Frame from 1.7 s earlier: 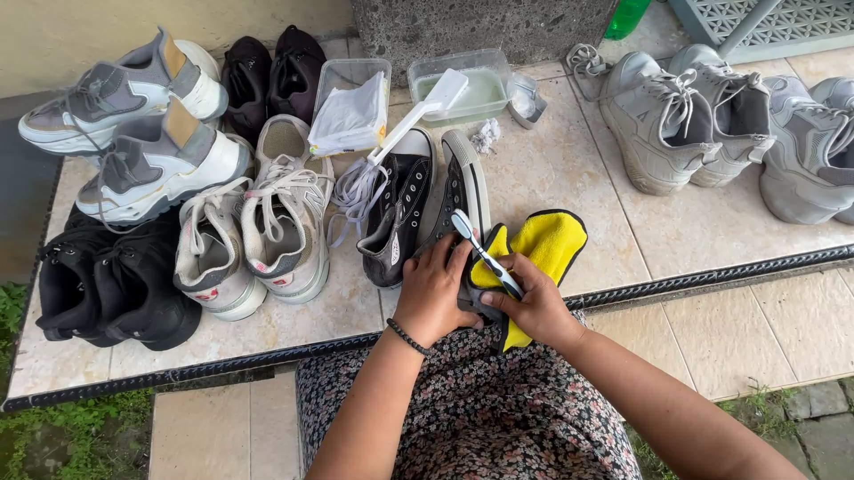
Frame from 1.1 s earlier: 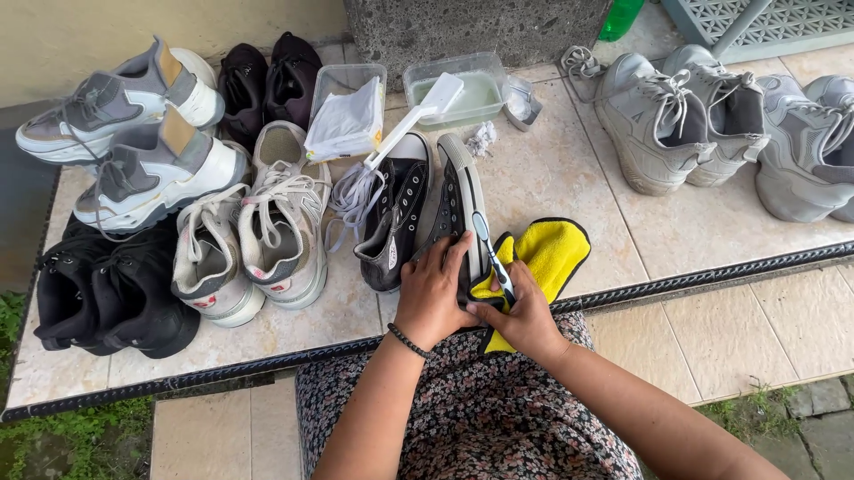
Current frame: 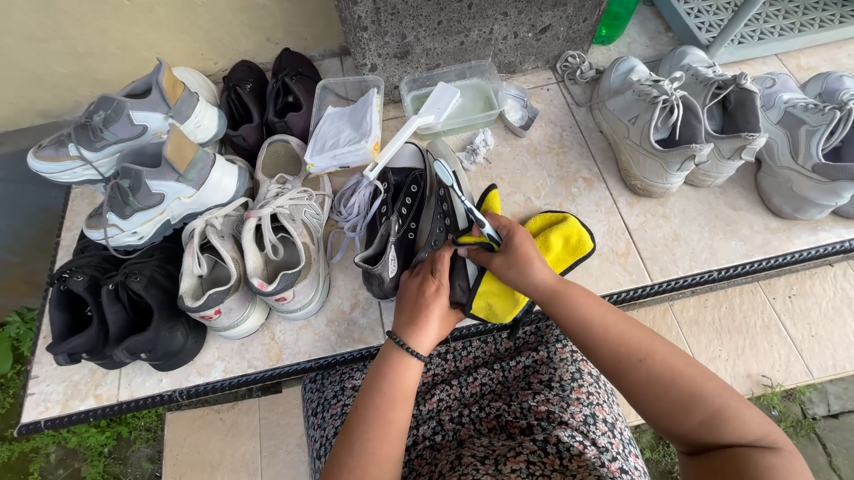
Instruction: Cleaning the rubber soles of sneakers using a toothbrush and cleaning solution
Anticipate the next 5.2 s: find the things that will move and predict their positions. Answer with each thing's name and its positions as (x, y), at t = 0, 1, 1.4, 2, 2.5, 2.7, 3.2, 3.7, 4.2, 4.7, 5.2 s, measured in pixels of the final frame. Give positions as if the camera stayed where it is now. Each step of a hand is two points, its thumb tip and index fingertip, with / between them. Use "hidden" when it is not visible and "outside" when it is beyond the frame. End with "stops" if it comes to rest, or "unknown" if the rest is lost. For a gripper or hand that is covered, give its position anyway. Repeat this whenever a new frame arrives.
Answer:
black canvas sneaker with white sole: (444, 224) (452, 224) (451, 227) (450, 226) (454, 225) (461, 225) (467, 215) (463, 209) stops
blue and white toothbrush: (470, 207) (488, 225) (504, 164) (505, 161) (534, 187) (522, 218) (531, 230) (507, 254) (518, 241) (510, 251) (514, 256)
yellow and black cloth: (526, 260) (537, 262) (528, 253) (527, 249) (528, 256) (539, 256) stops
left hand: (461, 307)/(452, 242) (463, 304)/(453, 247) (492, 319)/(453, 232) (482, 319)/(459, 237) (462, 304)/(457, 255) (473, 300)/(463, 252) (486, 266)/(463, 210) (487, 265)/(465, 200) (491, 263)/(460, 202) stops
right hand: (463, 253)/(474, 240) (468, 269)/(487, 259) (477, 212)/(497, 203) (472, 211)/(486, 206) (517, 234)/(532, 205) (526, 256)/(530, 229) (555, 245)/(515, 227) (529, 279)/(511, 269) (535, 273)/(522, 262) (528, 282)/(514, 273) (531, 287)/(517, 277)

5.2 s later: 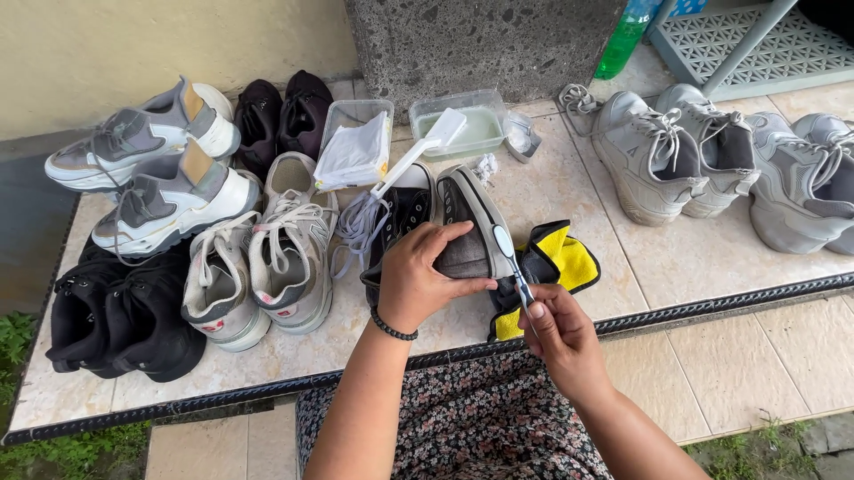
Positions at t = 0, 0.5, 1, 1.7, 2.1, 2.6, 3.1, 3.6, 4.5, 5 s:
black canvas sneaker with white sole: (471, 228) (470, 227) (467, 225) (470, 225) (483, 230) (492, 234) (494, 232) (493, 232) (472, 223) (471, 230)
blue and white toothbrush: (518, 277) (520, 275) (520, 279) (538, 311) (535, 302) (539, 272) (525, 256) (531, 249) (529, 298) (539, 292)
left hand: (496, 286)/(467, 227) (493, 285)/(464, 225) (489, 280)/(459, 223) (495, 277)/(462, 219) (511, 276)/(481, 192) (517, 267)/(485, 200) (519, 266)/(485, 196) (516, 269)/(488, 200) (501, 254)/(461, 188) (501, 264)/(463, 195)
right hand: (534, 309)/(520, 299) (536, 309)/(523, 297) (533, 308)/(516, 294) (548, 334)/(531, 322) (549, 343)/(545, 299) (552, 325)/(549, 278) (542, 306)/(539, 262) (544, 295)/(543, 251) (544, 333)/(539, 294) (553, 332)/(548, 289)

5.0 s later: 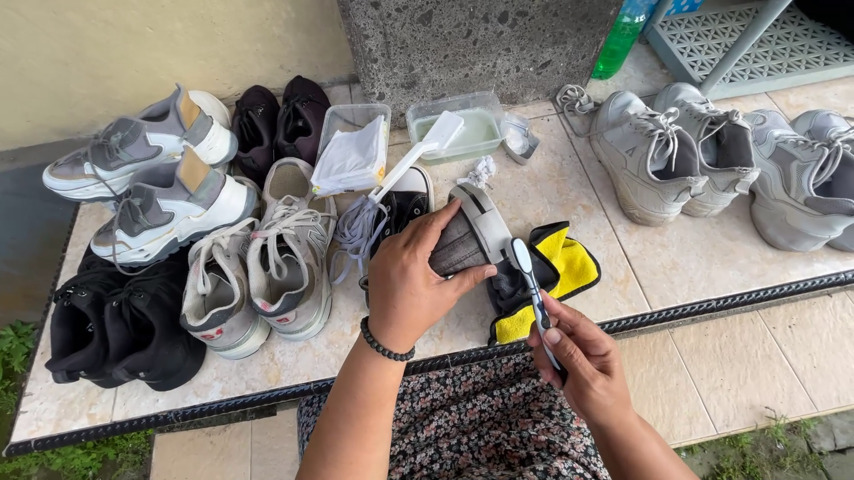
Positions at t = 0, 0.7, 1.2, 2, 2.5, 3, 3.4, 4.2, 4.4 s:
black canvas sneaker with white sole: (466, 236) (473, 238) (466, 234) (484, 241) (492, 240) (493, 240) (485, 237) (498, 235) (498, 237)
blue and white toothbrush: (536, 297) (519, 261) (542, 294) (546, 269) (552, 269) (544, 263) (552, 294) (541, 293) (536, 283)
left hand: (497, 270)/(457, 202) (499, 273)/(463, 202) (496, 272)/(462, 201) (508, 284)/(480, 214) (515, 285)/(490, 215) (514, 283)/(489, 210) (509, 275)/(479, 207) (522, 275)/(493, 206) (523, 277)/(495, 210)
right hand: (550, 338)/(545, 294) (542, 303)/(532, 259) (561, 335)/(547, 289) (575, 314)/(559, 268) (587, 315)/(566, 271) (573, 310)/(558, 266) (576, 339)/(562, 295) (563, 339)/(555, 293) (559, 329)/(549, 283)

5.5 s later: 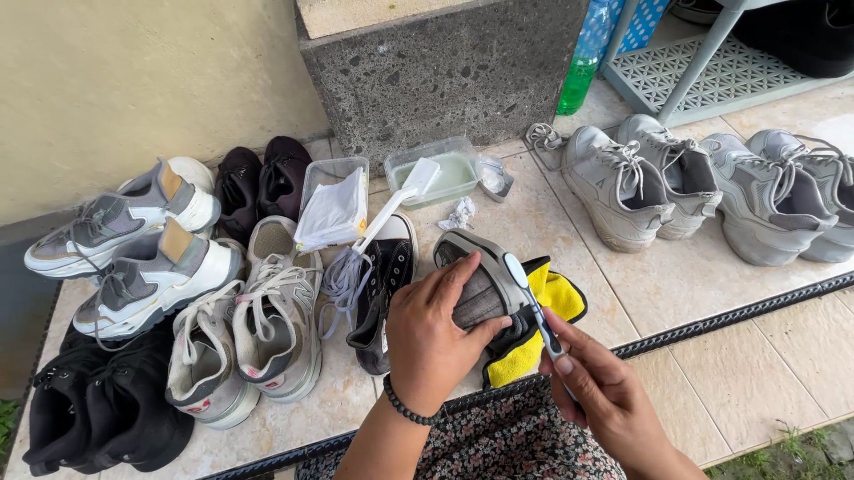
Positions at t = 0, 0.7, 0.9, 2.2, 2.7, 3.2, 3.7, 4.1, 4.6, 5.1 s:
black canvas sneaker with white sole: (479, 280) (458, 270) (464, 266) (488, 256) (503, 263) (497, 261) (473, 254) (463, 251) stops
blue and white toothbrush: (538, 312) (522, 299) (524, 304) (550, 316) (571, 273) (554, 276) (512, 300) (505, 300) (508, 290) (505, 280)
left hand: (509, 321)/(476, 254) (490, 308)/(456, 222) (489, 297)/(456, 216) (508, 288)/(472, 216) (523, 296)/(485, 221) (516, 291)/(481, 221) (482, 285)/(461, 200) (475, 269)/(446, 186) (452, 253)/(457, 188) (450, 251)/(453, 187)
right hand: (562, 363)/(548, 311) (538, 332)/(526, 298) (542, 334)/(531, 301) (575, 356)/(560, 318) (612, 313)/(588, 273) (589, 317)/(568, 279) (523, 324)/(511, 300) (517, 321)/(506, 301) (516, 310)/(504, 293) (515, 300)/(505, 286)

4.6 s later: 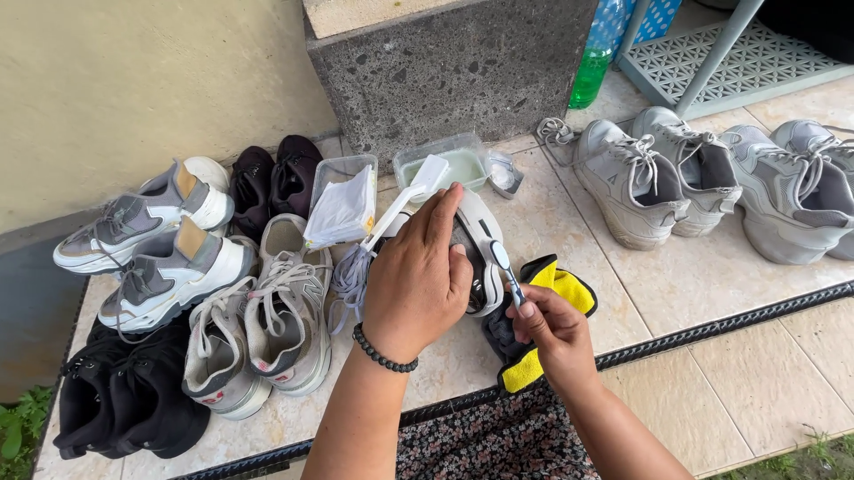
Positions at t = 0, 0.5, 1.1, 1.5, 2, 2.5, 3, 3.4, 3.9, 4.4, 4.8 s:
black canvas sneaker with white sole: (474, 249) (469, 252) (478, 252) (493, 254) (465, 252) (470, 256) (465, 255) (463, 254) (476, 254) (466, 263) (457, 257)
blue and white toothbrush: (515, 287) (512, 276) (517, 287) (521, 264) (524, 313) (497, 278) (489, 261) (497, 268) (519, 255) (534, 273) (513, 292)
left hand: (455, 249)/(460, 183) (453, 247)/(456, 182) (460, 253)/(461, 189) (484, 263)/(488, 196) (440, 248)/(445, 188) (478, 258)/(447, 193) (473, 256)/(444, 196) (466, 255)/(435, 193) (485, 265)/(457, 201) (482, 275)/(460, 202) (468, 258)/(442, 187)
right hand: (524, 306)/(512, 289) (522, 296)/(512, 282) (528, 311)/(517, 295) (533, 292)/(522, 273) (533, 339)/(522, 315) (509, 303)/(500, 276) (504, 287)/(493, 263) (511, 293)/(502, 268) (537, 289)/(529, 255) (551, 317)/(545, 272) (531, 329)/(522, 292)

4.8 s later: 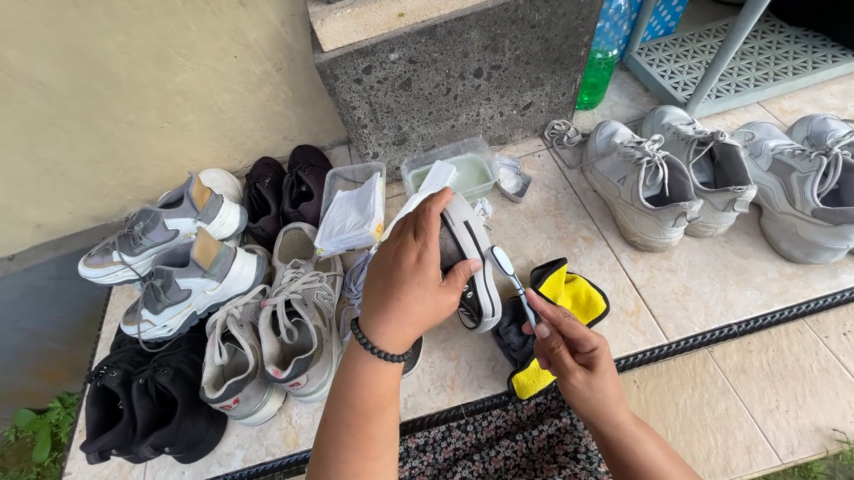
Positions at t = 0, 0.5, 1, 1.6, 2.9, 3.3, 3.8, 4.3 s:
blue and white toothbrush: (522, 295) (514, 290) (512, 266) (514, 282) (530, 271) (528, 288) (518, 277) (510, 253)
right hand: (541, 332)/(531, 295) (530, 323)/(519, 286) (535, 303)/(526, 267) (535, 317)/(523, 282) (551, 310)/(542, 274) (553, 324)/(540, 288) (536, 310)/(530, 274) (530, 289)/(525, 254)

